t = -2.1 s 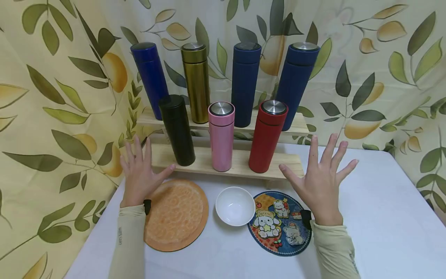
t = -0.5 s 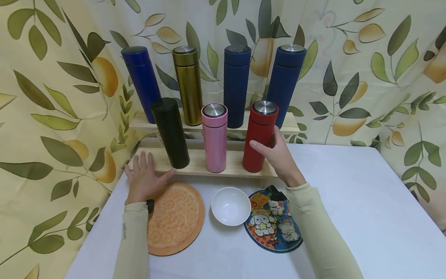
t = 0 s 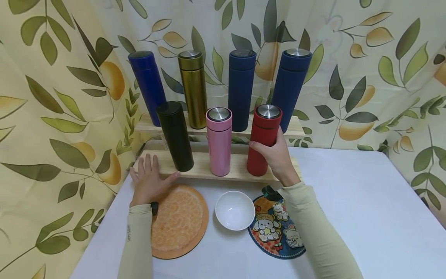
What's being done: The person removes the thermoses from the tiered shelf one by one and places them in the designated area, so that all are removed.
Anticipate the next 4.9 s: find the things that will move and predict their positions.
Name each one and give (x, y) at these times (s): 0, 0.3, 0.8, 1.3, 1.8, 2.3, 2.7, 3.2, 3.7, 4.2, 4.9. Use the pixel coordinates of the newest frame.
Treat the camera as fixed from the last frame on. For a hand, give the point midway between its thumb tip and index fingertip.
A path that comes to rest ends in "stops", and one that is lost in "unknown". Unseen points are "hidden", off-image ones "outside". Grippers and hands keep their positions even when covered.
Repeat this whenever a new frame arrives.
red thermos: (263, 140) (267, 141) (286, 143) (311, 142) (329, 137) (328, 137) (328, 137) (325, 138) (326, 139) (327, 141) (317, 143)
right hand: (265, 132) (269, 133) (287, 134) (311, 133) (329, 128) (330, 126) (331, 125) (329, 126) (330, 131) (344, 125) (382, 111)

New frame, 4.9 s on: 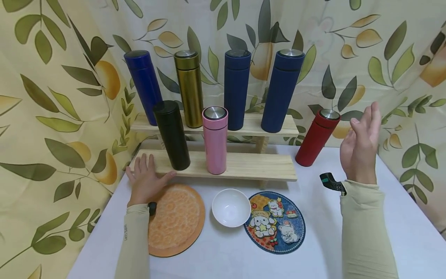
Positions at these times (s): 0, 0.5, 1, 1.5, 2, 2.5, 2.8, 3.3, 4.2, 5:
pink thermos: (215, 141) (215, 141) (215, 141) (215, 141) (216, 142) (217, 142) (218, 142) (232, 141) (272, 143) (317, 149)
right hand: (371, 110) (343, 108) (280, 112) (242, 118) (225, 122) (218, 129) (221, 130) (236, 130) (275, 131) (319, 134)

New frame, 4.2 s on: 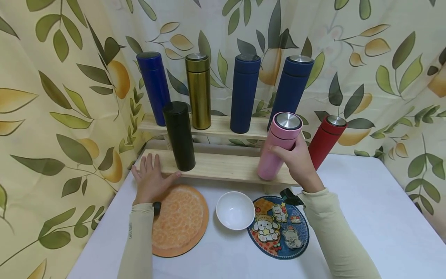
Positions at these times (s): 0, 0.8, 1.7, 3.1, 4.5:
pink thermos: (278, 146) (323, 154) (349, 163) (354, 150) (351, 147)
right hand: (282, 135) (326, 139) (356, 146) (360, 136) (357, 132)

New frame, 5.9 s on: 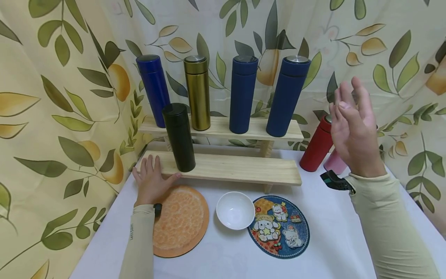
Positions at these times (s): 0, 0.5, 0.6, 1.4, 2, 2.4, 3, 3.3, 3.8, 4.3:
black thermos: (180, 138) (180, 138) (180, 138) (180, 138) (180, 138) (180, 138) (180, 138) (181, 138) (189, 136) (213, 135)
right hand: (354, 92) (296, 102) (286, 104) (224, 119) (201, 124) (190, 124) (182, 124) (181, 126) (190, 124) (214, 120)

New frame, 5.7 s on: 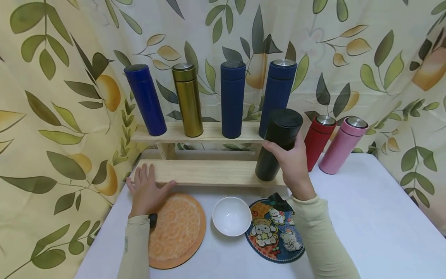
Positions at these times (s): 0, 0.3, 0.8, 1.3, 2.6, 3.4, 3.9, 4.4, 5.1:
black thermos: (277, 145) (298, 144) (322, 153) (347, 159) (373, 154) (371, 146) (367, 143) (368, 147) (368, 147)
right hand: (281, 130) (304, 129) (327, 136) (356, 140) (384, 140) (385, 132) (382, 129) (409, 110) (399, 96)

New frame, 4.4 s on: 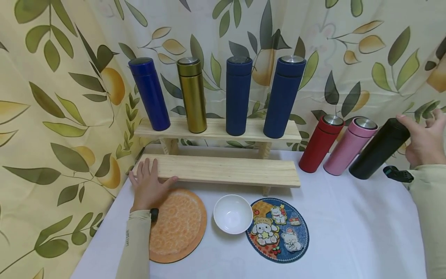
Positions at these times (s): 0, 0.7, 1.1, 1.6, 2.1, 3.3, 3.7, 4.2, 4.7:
navy blue thermos with shiny steel top: (283, 98) (283, 98) (283, 98) (283, 98) (283, 98) (284, 98) (288, 103) (303, 113) (317, 127)
right hand: (423, 112) (413, 97) (377, 96) (333, 100) (302, 96) (282, 110) (288, 115) (299, 123) (313, 137)

